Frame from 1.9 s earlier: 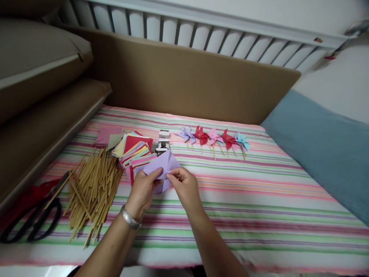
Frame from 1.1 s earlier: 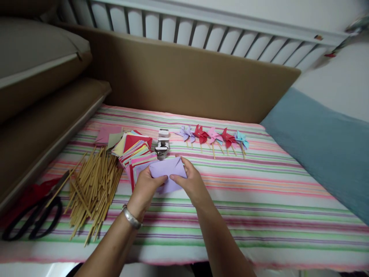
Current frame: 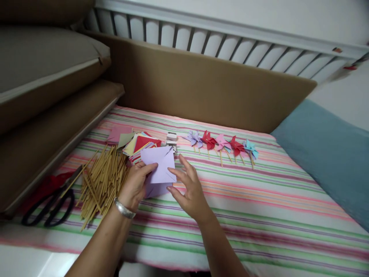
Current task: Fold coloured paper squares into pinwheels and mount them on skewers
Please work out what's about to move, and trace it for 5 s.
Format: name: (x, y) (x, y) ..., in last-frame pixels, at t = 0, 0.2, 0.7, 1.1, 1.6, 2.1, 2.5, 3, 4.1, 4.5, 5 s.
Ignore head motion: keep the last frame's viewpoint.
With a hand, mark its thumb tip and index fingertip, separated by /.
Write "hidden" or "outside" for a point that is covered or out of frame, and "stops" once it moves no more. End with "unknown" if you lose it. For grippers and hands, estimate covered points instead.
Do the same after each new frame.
lilac paper pinwheel sheet: (159, 165) (159, 166) (161, 167) (162, 167) (160, 167) (172, 172) (172, 174) (172, 175) (180, 191) (184, 180) (180, 174)
left hand: (161, 164)/(159, 160) (160, 164)/(158, 161) (162, 165)/(160, 163) (162, 166)/(160, 165) (161, 166)/(160, 164) (174, 177)/(172, 178) (174, 178)/(173, 180) (175, 179)/(174, 181) (176, 196)/(179, 185) (178, 176)/(175, 168) (181, 174)/(180, 171)
right hand: (173, 184)/(170, 170) (176, 182)/(169, 180) (173, 184)/(167, 181) (177, 184)/(168, 183) (171, 184)/(169, 182) (174, 179)/(173, 181) (173, 180)/(174, 181) (176, 178)/(174, 180) (179, 192)/(177, 166) (182, 179)/(187, 160) (181, 173)/(185, 161)

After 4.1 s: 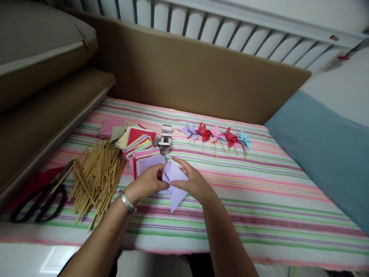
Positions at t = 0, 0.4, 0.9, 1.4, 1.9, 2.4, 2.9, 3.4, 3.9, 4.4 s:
lilac paper pinwheel sheet: (174, 182) (178, 171) (174, 166) (155, 159) (155, 161) (164, 165) (164, 166) (172, 177) (175, 169) (171, 165)
left hand: (170, 187)/(173, 176) (172, 168)/(169, 160) (175, 166)/(175, 162) (156, 157)/(155, 154) (156, 159)/(156, 156) (168, 166)/(168, 164) (169, 169)/(169, 167) (171, 183)/(173, 184) (175, 169)/(172, 157) (173, 165)/(172, 162)
right hand: (173, 183)/(171, 158) (177, 171)/(182, 151) (175, 165)/(180, 153) (175, 170)/(171, 158) (167, 173)/(163, 173) (170, 169)/(168, 171) (170, 170)/(169, 172) (177, 180)/(170, 163) (180, 169)/(180, 152) (173, 166)/(177, 153)

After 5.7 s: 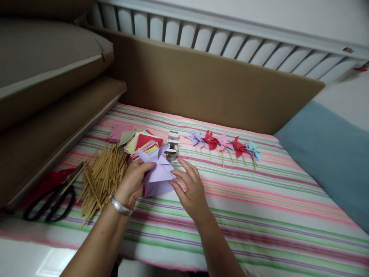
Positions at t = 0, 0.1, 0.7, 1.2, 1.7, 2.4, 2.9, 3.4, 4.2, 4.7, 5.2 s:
lilac paper pinwheel sheet: (158, 165) (158, 164) (160, 170) (168, 175) (168, 175) (170, 177) (171, 175) (177, 179) (117, 171) (129, 157) (149, 186)
paper stack with lilac top sheet: (158, 187) (158, 187) (158, 187) (158, 187) (158, 187) (158, 187) (158, 187) (158, 187) (158, 187) (157, 181) (153, 174)
left hand: (160, 163)/(158, 158) (159, 163)/(158, 158) (162, 169)/(163, 164) (171, 178)/(174, 173) (171, 179)/(172, 177) (173, 182)/(171, 180) (171, 178)/(173, 173) (179, 183)/(178, 179) (124, 177)/(119, 173) (131, 160)/(129, 156) (147, 188)/(145, 182)
right hand: (174, 180)/(172, 173) (174, 180)/(171, 173) (175, 181)/(170, 180) (176, 178)/(174, 179) (176, 178)/(173, 179) (176, 179)/(173, 179) (179, 175)/(183, 168) (179, 182)/(179, 178) (186, 180)/(181, 176) (166, 181)/(176, 163) (159, 177)/(171, 159)

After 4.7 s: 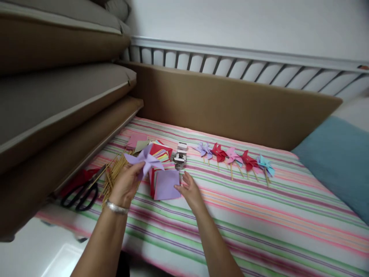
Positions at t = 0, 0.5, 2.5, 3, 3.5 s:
lilac paper pinwheel sheet: (145, 160) (159, 188) (135, 137) hidden hidden
paper stack with lilac top sheet: (167, 184) (166, 177) (152, 150) (144, 149) (134, 146)
left hand: (147, 162)/(145, 160) (157, 189)/(156, 184) (138, 137)/(137, 138) unknown
right hand: (175, 186)/(184, 170) (168, 182)/(179, 167) (152, 165)/(155, 150) (153, 157)/(158, 144) (130, 154)/(131, 153)

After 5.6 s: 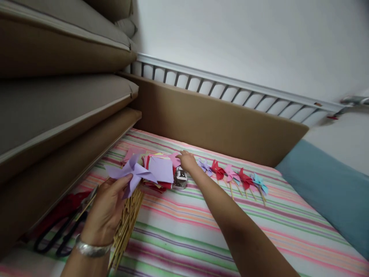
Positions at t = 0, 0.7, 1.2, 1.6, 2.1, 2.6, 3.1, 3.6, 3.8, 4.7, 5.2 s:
lilac paper pinwheel sheet: (133, 171) (124, 170) (115, 170) (121, 171) (131, 173) (142, 178) (155, 180) (172, 190) (174, 193) (176, 190) (180, 195)
pink paper square: (175, 158) (178, 144) (158, 166) (162, 167) stops
small metal pin: hidden hidden hidden hidden hidden hidden hidden (180, 228) (177, 225) (180, 222) (189, 215)
left hand: (135, 175)/(132, 171) (127, 174)/(124, 168) (121, 175)/(117, 171) (127, 175)/(124, 170) (134, 176)/(133, 171) (143, 178)/(144, 173) (160, 183)/(157, 177) (176, 192)/(172, 189) (180, 194)/(176, 190) (180, 191)/(175, 187) (184, 195)/(180, 191)
right hand: (179, 161)/(177, 157) (183, 152)/(179, 149) (166, 178)/(156, 169) (186, 173)/(181, 171) (181, 185)/(181, 187) unknown

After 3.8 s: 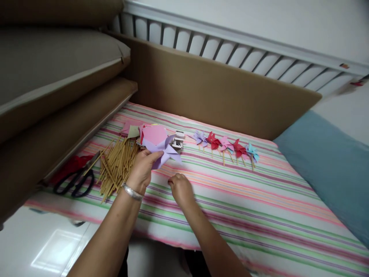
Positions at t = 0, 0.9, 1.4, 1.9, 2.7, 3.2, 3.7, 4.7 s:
lilac paper pinwheel sheet: (163, 152) (165, 150) (169, 155) (175, 157) (183, 159) (183, 159) (183, 162) (185, 164)
small metal pin: (170, 182) (172, 180) (179, 173) (189, 163) (185, 164) (185, 163) hidden hidden
left hand: (167, 151)/(164, 150) (168, 150)/(165, 148) (173, 155)/(170, 153) (178, 158)/(175, 155) (187, 162)/(186, 159) (188, 162)/(187, 159) (187, 163)/(188, 162) (191, 163)/(189, 161)
right hand: (171, 182)/(168, 184) (174, 182)/(169, 180) (178, 172)/(174, 173) (193, 164)/(189, 164) (187, 164)/(185, 165) (187, 165)/(185, 166) (187, 165)/(187, 167) (188, 164)/(189, 166)

